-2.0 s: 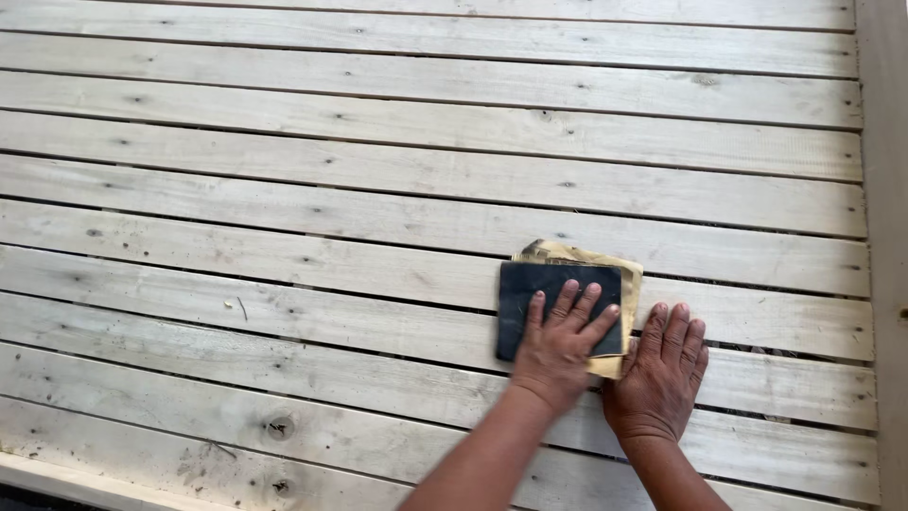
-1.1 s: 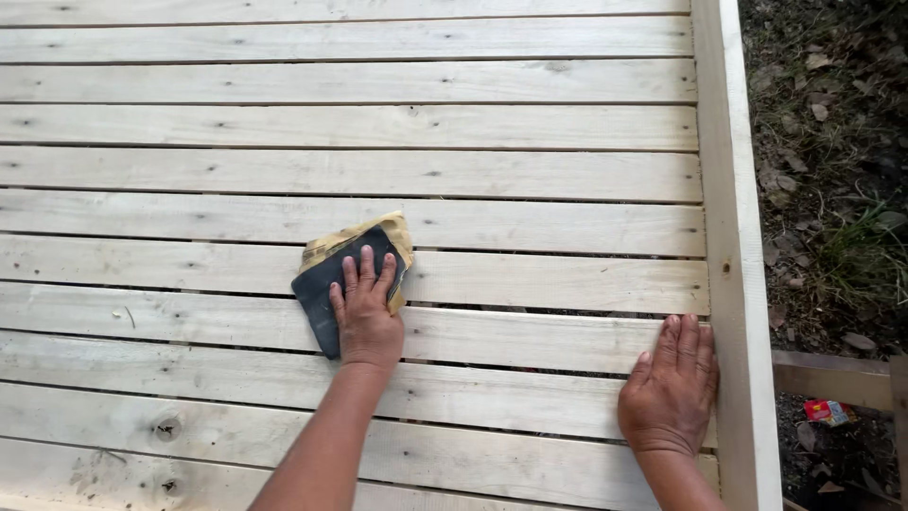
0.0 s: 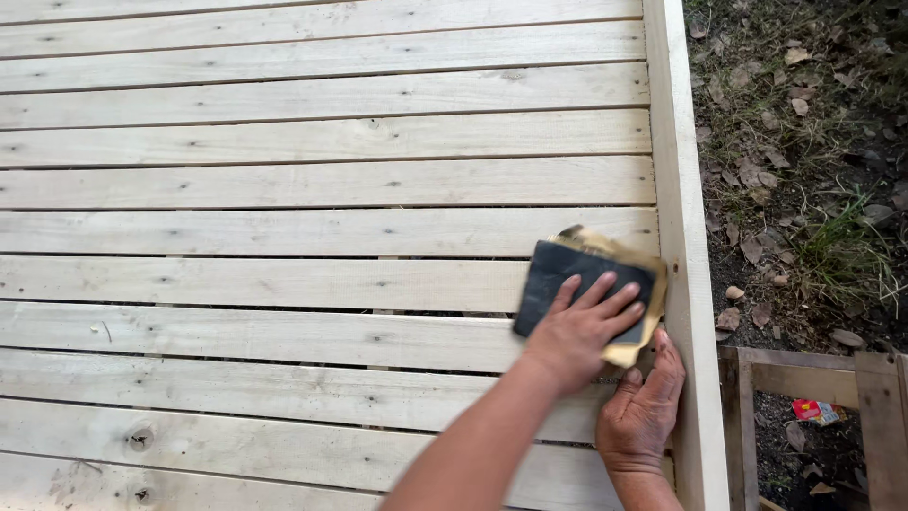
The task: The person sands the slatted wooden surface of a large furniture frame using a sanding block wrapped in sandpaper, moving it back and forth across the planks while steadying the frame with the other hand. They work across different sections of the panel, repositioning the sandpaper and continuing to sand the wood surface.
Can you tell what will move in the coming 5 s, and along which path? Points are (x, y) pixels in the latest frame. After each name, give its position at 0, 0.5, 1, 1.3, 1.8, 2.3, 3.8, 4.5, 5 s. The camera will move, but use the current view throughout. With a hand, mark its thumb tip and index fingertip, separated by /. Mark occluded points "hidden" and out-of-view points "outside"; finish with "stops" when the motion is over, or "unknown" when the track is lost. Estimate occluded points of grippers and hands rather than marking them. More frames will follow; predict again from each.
black and tan folded sandpaper pad: (589, 295) (588, 280) (584, 306) (587, 271) (509, 296) (574, 278) (234, 297) (197, 296) (112, 298)
left hand: (585, 343)/(620, 301) (608, 323)/(615, 272) (616, 339)/(633, 289) (611, 317)/(628, 265) (532, 320)/(552, 277) (599, 315)/(627, 273) (279, 285)/(272, 249) (243, 291)/(231, 250) (164, 274)/(150, 253)
right hand: (633, 368)/(661, 334) (636, 369)/(668, 337) (631, 372)/(665, 336) (632, 369)/(666, 334) (634, 361)/(668, 326) (641, 358)/(671, 322) (591, 317)/(655, 298) (376, 288)/(419, 247) (347, 281)/(388, 245)

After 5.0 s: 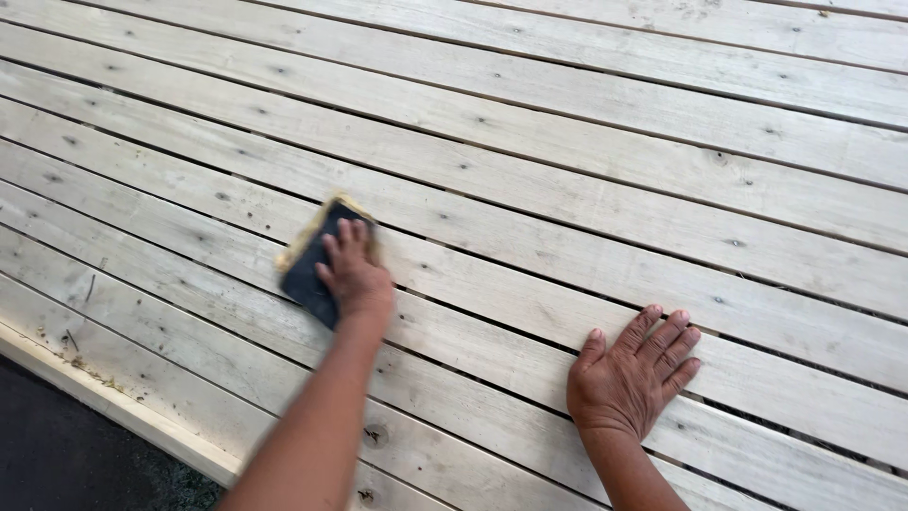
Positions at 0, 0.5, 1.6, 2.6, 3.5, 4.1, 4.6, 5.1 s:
black and tan folded sandpaper pad: (329, 263) (324, 244) (333, 319) (425, 350) (370, 338) (353, 332) (339, 327) (488, 340)
left hand: (383, 252)/(370, 223) (385, 232)/(387, 206) (372, 327)/(381, 286) (423, 370)/(460, 326) (398, 341)/(393, 294) (383, 338)/(382, 289) (369, 343)/(370, 293) (495, 369)/(517, 324)

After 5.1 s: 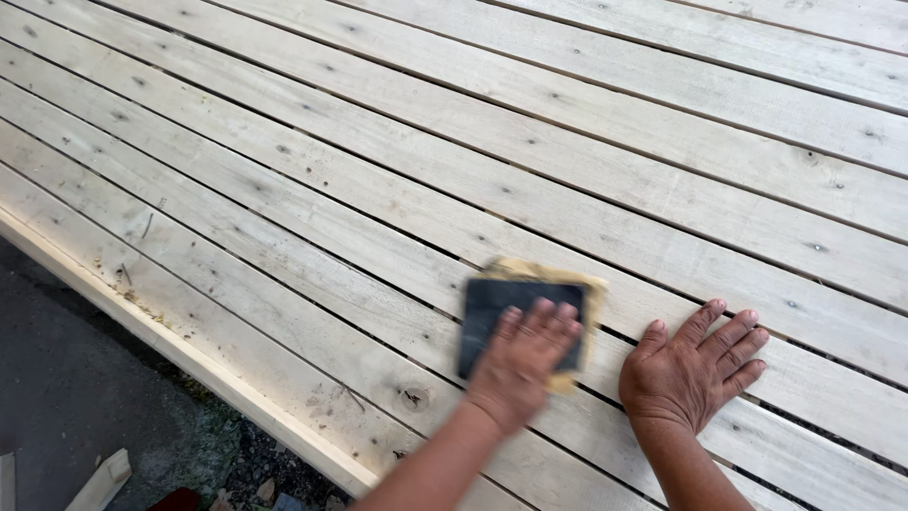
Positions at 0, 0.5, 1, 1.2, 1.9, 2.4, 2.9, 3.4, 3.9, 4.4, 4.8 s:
black and tan folded sandpaper pad: (529, 325) (564, 348) (612, 384) (629, 391) (535, 341) (776, 448) outside (832, 471) (757, 421) (778, 389) outside
left hand: (533, 355)/(560, 312) (565, 368)/(596, 322) (629, 411)/(663, 366) (618, 426)/(668, 396) (565, 369)/(596, 329) (762, 484)/(830, 455) outside outside/(904, 475) (811, 467)/(859, 411) (843, 432)/(891, 381) outside
right hand: (657, 320)/(728, 301) (649, 344)/(706, 311) (799, 449)/(885, 441) (827, 480)/(896, 457) outside outside outside outside outside outside outside

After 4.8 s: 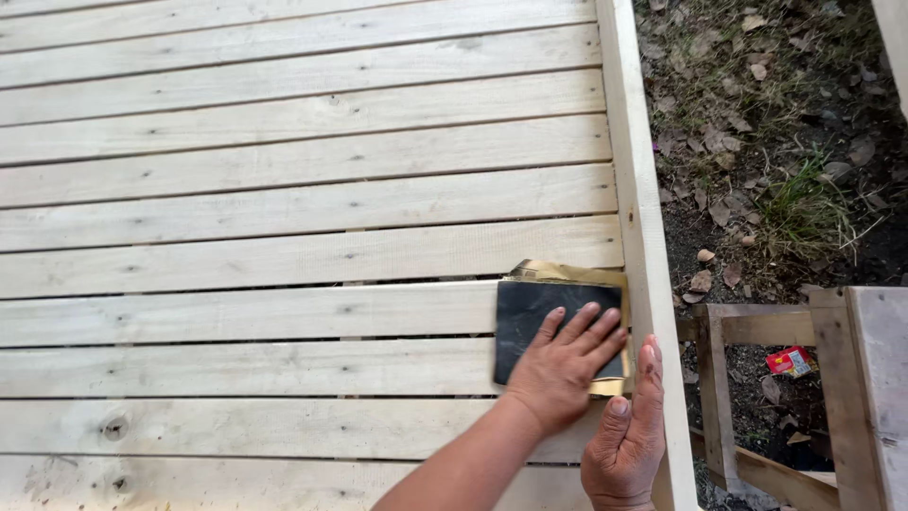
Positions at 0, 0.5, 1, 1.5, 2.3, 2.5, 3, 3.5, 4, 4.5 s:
black and tan folded sandpaper pad: (562, 328) (556, 381) (560, 364) (512, 354) (260, 378) (406, 364) (367, 373) (319, 365) (228, 375) (182, 372)
left hand: (597, 353)/(627, 310) (588, 417)/(618, 367) (584, 404)/(619, 358) (533, 392)/(557, 346) (327, 369)/(322, 318) (430, 389)/(437, 336) (375, 392)/(387, 342) (341, 389)/(351, 333) (278, 381)/(281, 329) (248, 353)/(234, 311)
right hand: (622, 389)/(649, 345) (659, 366)/(671, 325) (682, 353)/(683, 314) (664, 342)/(668, 305) (525, 358)/(538, 324) (469, 354)/(483, 320) (454, 353)/(481, 316) (459, 355)/(486, 318) (461, 354)/(486, 317) (454, 353)/(478, 314)

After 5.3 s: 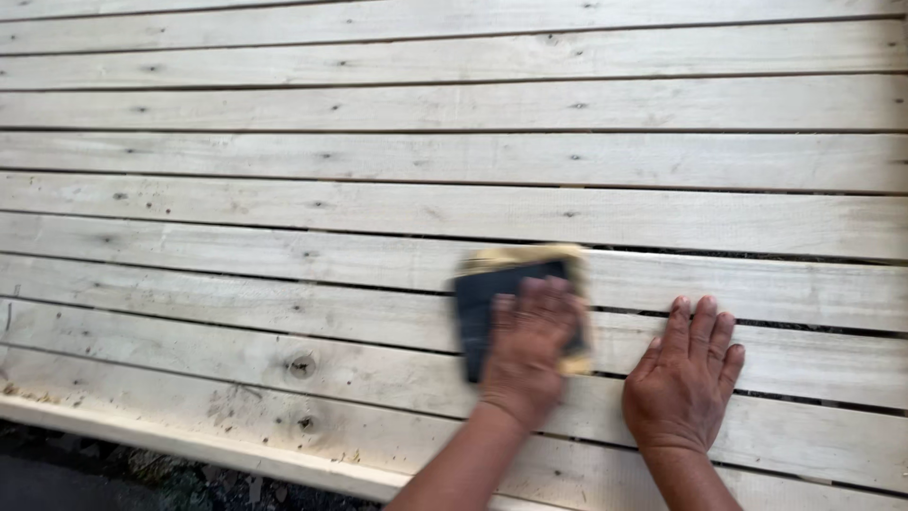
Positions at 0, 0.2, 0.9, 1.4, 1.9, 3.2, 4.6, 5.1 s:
black and tan folded sandpaper pad: (519, 311) (459, 303) (292, 300) (315, 256) (342, 213) (493, 248) (174, 265) (232, 244)
left hand: (527, 345)/(554, 294) (477, 331)/(504, 291) (365, 283)/(356, 243) (379, 260)/(380, 216) (402, 218)/(405, 176) (494, 274)/(521, 232) (226, 235)/(210, 209) (273, 247)/(285, 206)
right hand: (655, 335)/(689, 296) (623, 305)/(664, 265) (587, 255)/(610, 212) (599, 252)/(618, 208) (634, 213)/(636, 182) (632, 182)/(617, 173) (653, 176)/(651, 169) (652, 174)/(657, 160)

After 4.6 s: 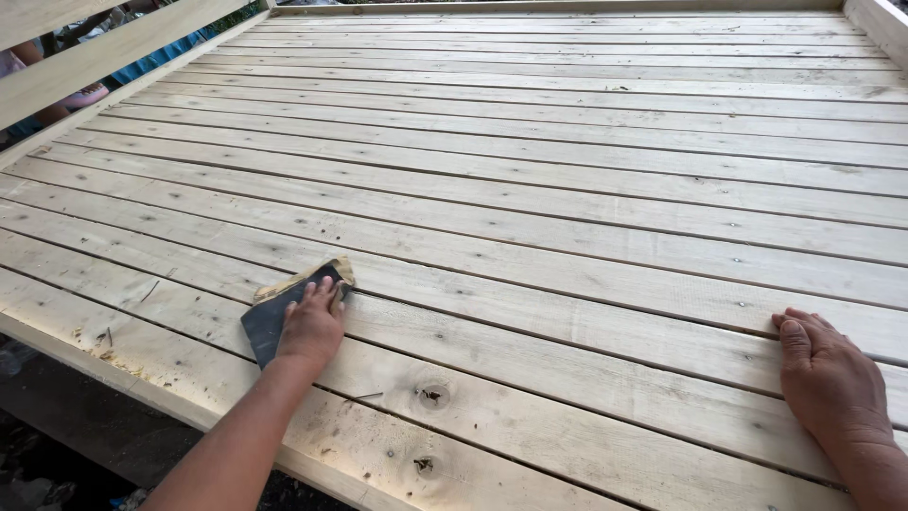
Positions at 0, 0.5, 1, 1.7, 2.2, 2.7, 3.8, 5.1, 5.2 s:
black and tan folded sandpaper pad: (295, 309) (358, 302) (362, 286) (423, 342) (475, 312) (430, 284) (368, 269) (407, 279) (384, 272)
left hand: (352, 296)/(346, 272) (392, 315)/(415, 283) (417, 292)/(415, 269) (458, 347)/(475, 314) (502, 326)/(513, 318) (418, 309)/(439, 311) (397, 302)/(408, 308) (414, 308)/(426, 317) (404, 303)/(410, 313)
right hand: (791, 324)/(780, 324) (787, 324)/(784, 318) (772, 327)/(781, 314) (658, 320)/(671, 292) (655, 324)/(672, 295) (656, 324)/(666, 295) (664, 327)/(667, 298) stops

